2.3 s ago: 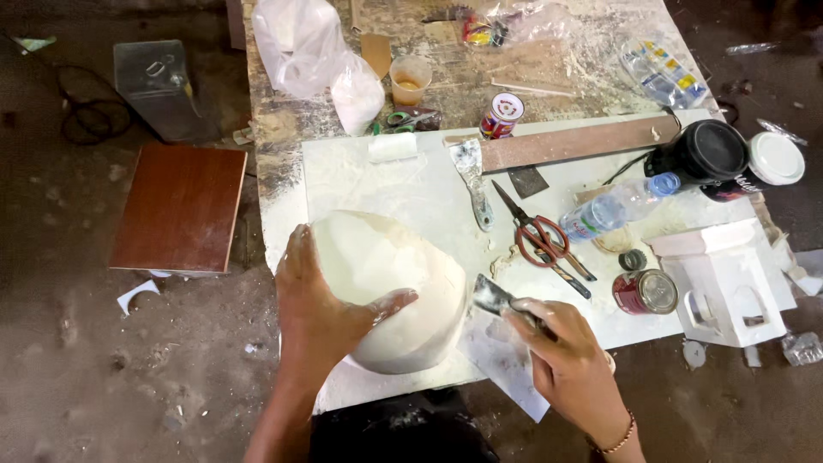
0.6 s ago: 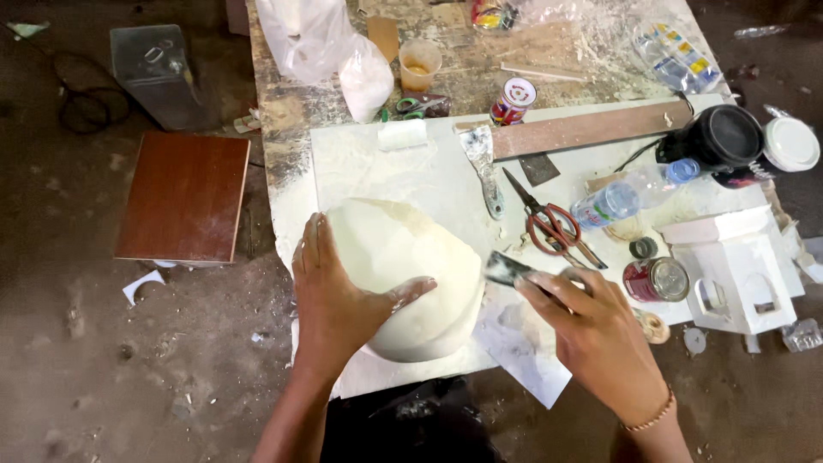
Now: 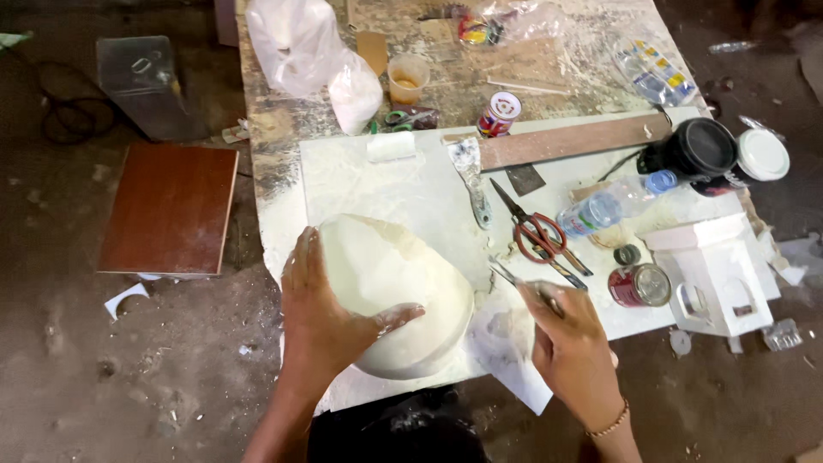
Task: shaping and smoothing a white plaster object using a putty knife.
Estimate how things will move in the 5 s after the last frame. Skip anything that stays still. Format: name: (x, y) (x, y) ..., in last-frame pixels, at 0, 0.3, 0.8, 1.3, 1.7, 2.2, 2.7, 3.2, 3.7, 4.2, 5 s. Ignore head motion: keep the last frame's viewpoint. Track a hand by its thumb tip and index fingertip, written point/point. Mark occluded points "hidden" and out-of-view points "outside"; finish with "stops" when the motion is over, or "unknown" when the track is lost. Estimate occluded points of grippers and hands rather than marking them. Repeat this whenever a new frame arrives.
white rounded plaster object: (393, 296) (394, 292) (396, 285) (395, 283) (397, 281) (403, 279) (405, 285) (403, 286) (400, 285) (398, 281) (392, 286)
putty knife with dark blade and wooden handle: (534, 291) (520, 302) (535, 302) (504, 288) (497, 288) (486, 296) (507, 282) (529, 291) (537, 308) (533, 307) (533, 303)
left hand: (416, 312)/(311, 231) (414, 297)/(309, 227) (414, 289)/(308, 223) (426, 288)/(315, 219) (417, 262)/(322, 215) (417, 251)/(328, 215) (428, 272)/(340, 217) (417, 269)/(335, 216) (412, 266)/(332, 216) (409, 259)/(325, 215) (386, 263)/(308, 221)
right hand: (549, 317)/(519, 285) (547, 331)/(505, 305) (576, 338)/(522, 302) (536, 309)/(495, 294) (521, 314)/(482, 293) (514, 323)/(471, 299) (549, 304)/(489, 288) (557, 314)/(509, 295) (571, 348)/(513, 311) (571, 358)/(508, 311) (562, 324)/(515, 308)

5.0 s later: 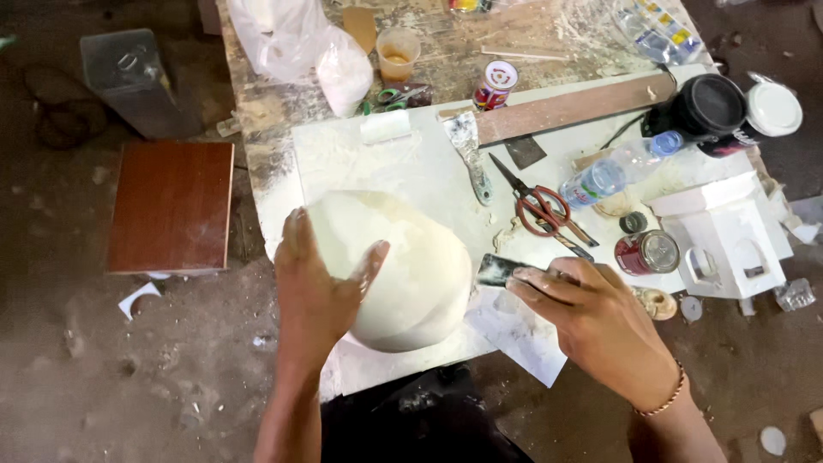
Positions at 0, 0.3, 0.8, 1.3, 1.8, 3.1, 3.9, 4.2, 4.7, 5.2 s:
putty knife with dark blade and wooden handle: (532, 278) (518, 303) (510, 289) (482, 303) (487, 315) (494, 278) (509, 240) (538, 274) (531, 259) (518, 279)
left hand: (381, 247)/(300, 210) (380, 262)/(297, 221) (376, 263)/(302, 216) (382, 248)/(302, 214) (383, 245)/(302, 213) (394, 258)/(310, 214) (408, 254)/(330, 197) (393, 245)/(312, 204) (384, 241)/(305, 207) (393, 240)/(310, 202)
right hand: (563, 298)/(515, 284) (504, 303)/(504, 276) (520, 310)/(504, 296) (479, 320)/(468, 310) (486, 331)/(475, 320) (511, 304)/(478, 290) (538, 257)/(492, 250) (581, 301)/(516, 283) (548, 286)/(528, 258) (519, 301)/(508, 282)

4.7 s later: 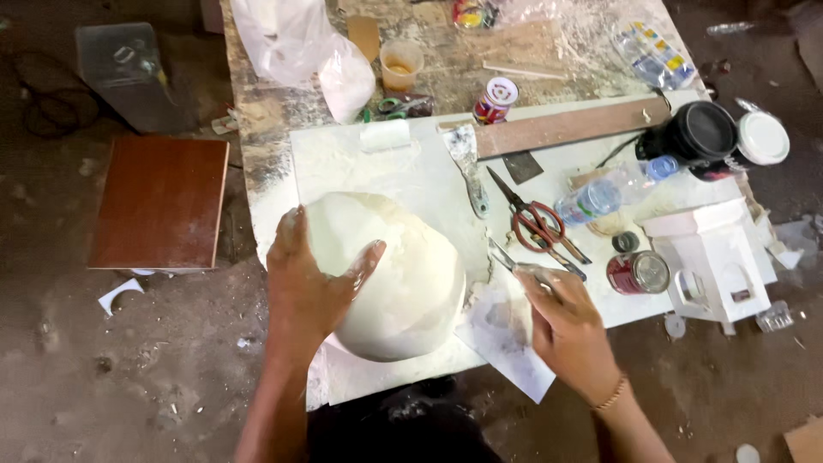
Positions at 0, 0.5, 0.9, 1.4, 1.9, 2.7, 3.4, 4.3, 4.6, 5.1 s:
white rounded plaster object: (386, 275) (391, 271) (390, 268) (392, 272) (391, 274) (388, 283) (385, 301) (351, 301) (349, 305) (352, 317)
putty knife with dark blade and wooden handle: (523, 273) (510, 292) (499, 299) (473, 320) (502, 327) (485, 276) (477, 249) (447, 344) (440, 347) (475, 310)
left hand: (377, 249)/(298, 209) (387, 248)/(303, 204) (381, 242)/(299, 204) (385, 244)/(304, 207) (386, 245)/(306, 207) (384, 272)/(322, 203) (396, 323)/(391, 216) (358, 312)/(398, 237) (326, 345)/(390, 234) (341, 354)/(411, 252)
right hand: (539, 301)/(520, 273) (510, 315)/(499, 295) (510, 320)/(488, 307) (473, 343)/(457, 326) (500, 357)/(488, 330) (493, 299)/(475, 283) (505, 268)/(457, 265) (431, 353)/(430, 339) (446, 370)/(426, 348) (509, 347)/(461, 308)

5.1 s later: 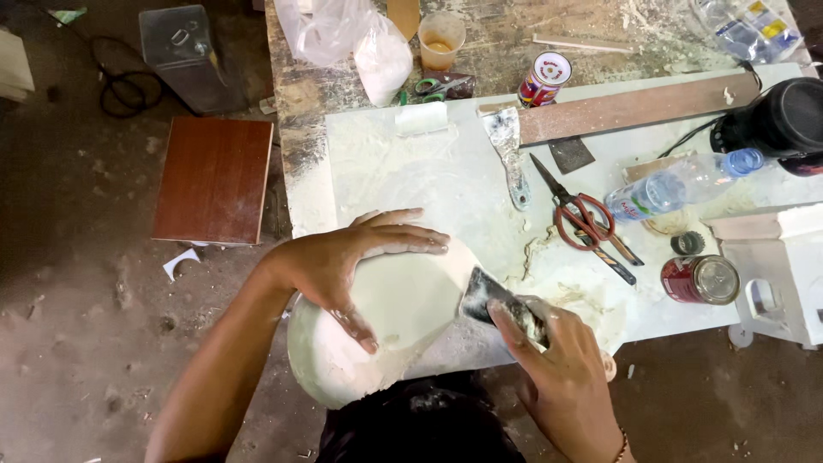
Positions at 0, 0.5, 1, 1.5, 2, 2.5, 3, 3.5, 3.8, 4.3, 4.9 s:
white rounded plaster object: (381, 315) (389, 314) (389, 316) (397, 311) (397, 313) (397, 319) (401, 313) (404, 307) (409, 306) (401, 306) (397, 297)
putty knife with dark blade and wooden handle: (512, 313) (516, 313) (545, 312) (530, 305) (537, 289) (535, 320) (548, 307) (518, 279) (521, 261) (540, 319) (571, 330)
left hand: (368, 352)/(444, 250) (380, 351)/(456, 254) (382, 351)/(455, 257) (399, 343)/(471, 252) (399, 337)/(465, 242) (407, 340)/(465, 240) (415, 329)/(464, 230) (442, 308)/(467, 214) (443, 305)/(468, 216) (419, 314)/(463, 223) (422, 288)/(438, 200)
right hand: (547, 354)/(496, 311) (543, 338)/(491, 310) (570, 353)/(527, 312) (589, 343)/(512, 301) (563, 332)/(525, 287) (560, 366)/(521, 311) (568, 352)/(532, 294) (552, 321)/(504, 271) (547, 298)/(503, 249) (556, 353)/(524, 305) (591, 333)/(590, 298)

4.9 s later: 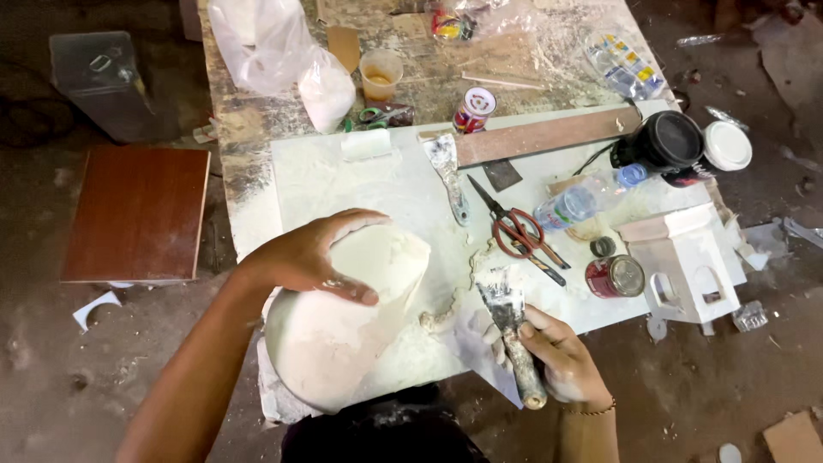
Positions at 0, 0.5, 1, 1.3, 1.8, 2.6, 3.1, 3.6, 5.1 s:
white rounded plaster object: (348, 313) (361, 307) (368, 310) (362, 309) (367, 308) (372, 306) (369, 308) (376, 301) (380, 297)
putty knife with dark blade and wooden handle: (512, 333) (487, 341) (481, 274) (451, 340) (449, 331) (462, 352) (481, 335) (465, 326) (501, 349)
left hand: (373, 300)/(382, 219) (384, 219)/(374, 205) (402, 251)/(382, 207) (395, 248)/(379, 210) (398, 244)/(380, 208) (399, 230)/(369, 203) (398, 243)/(374, 201) (402, 239)/(374, 199) (402, 299)/(338, 243)
right hand: (529, 334)/(525, 303) (481, 337)/(467, 343) (486, 294)/(472, 258) (466, 362)/(434, 333) (482, 351)/(441, 328) (485, 380)/(445, 352) (486, 365)/(462, 327) (468, 356)/(442, 319) (503, 377)/(486, 331)

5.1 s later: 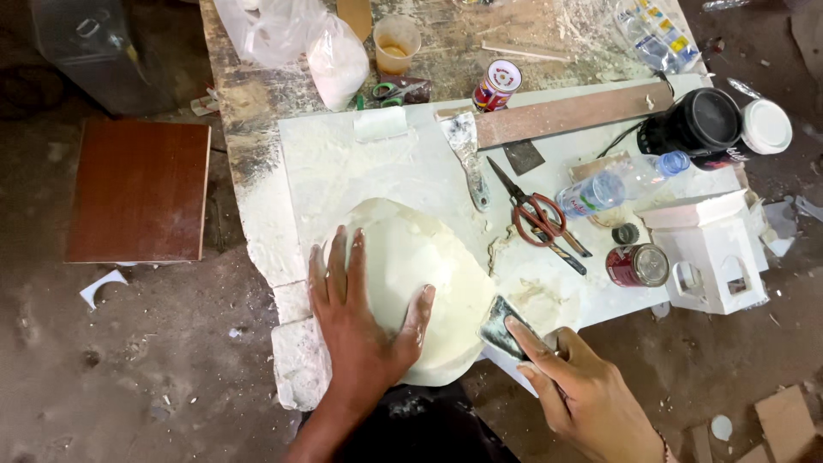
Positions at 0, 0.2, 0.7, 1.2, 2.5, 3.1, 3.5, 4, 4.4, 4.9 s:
white rounded plaster object: (405, 291) (418, 292) (423, 294) (428, 296) (406, 302) (404, 302) (402, 293) (419, 301) (428, 302) (430, 311)
putty knife with dark blade and wooden handle: (529, 342) (520, 306) (517, 280) (521, 279) (513, 271) (454, 277) (457, 281) (539, 262) (506, 250) (512, 272)
left hand: (428, 292)/(359, 232) (451, 299)/(385, 238) (455, 301)/(391, 238) (465, 308)/(402, 242) (398, 304)/(363, 232) (399, 309)/(374, 229) (392, 304)/(373, 223) (414, 303)/(363, 240) (456, 304)/(389, 250) (455, 311)/(390, 260)
right hand: (529, 370)/(513, 324) (516, 335)/(502, 288) (519, 309)/(503, 264) (526, 305)/(508, 258) (516, 276)/(505, 263) (449, 252)/(446, 293) (462, 256)/(455, 287) (518, 273)/(546, 216) (504, 277)/(493, 232) (512, 300)/(500, 254)

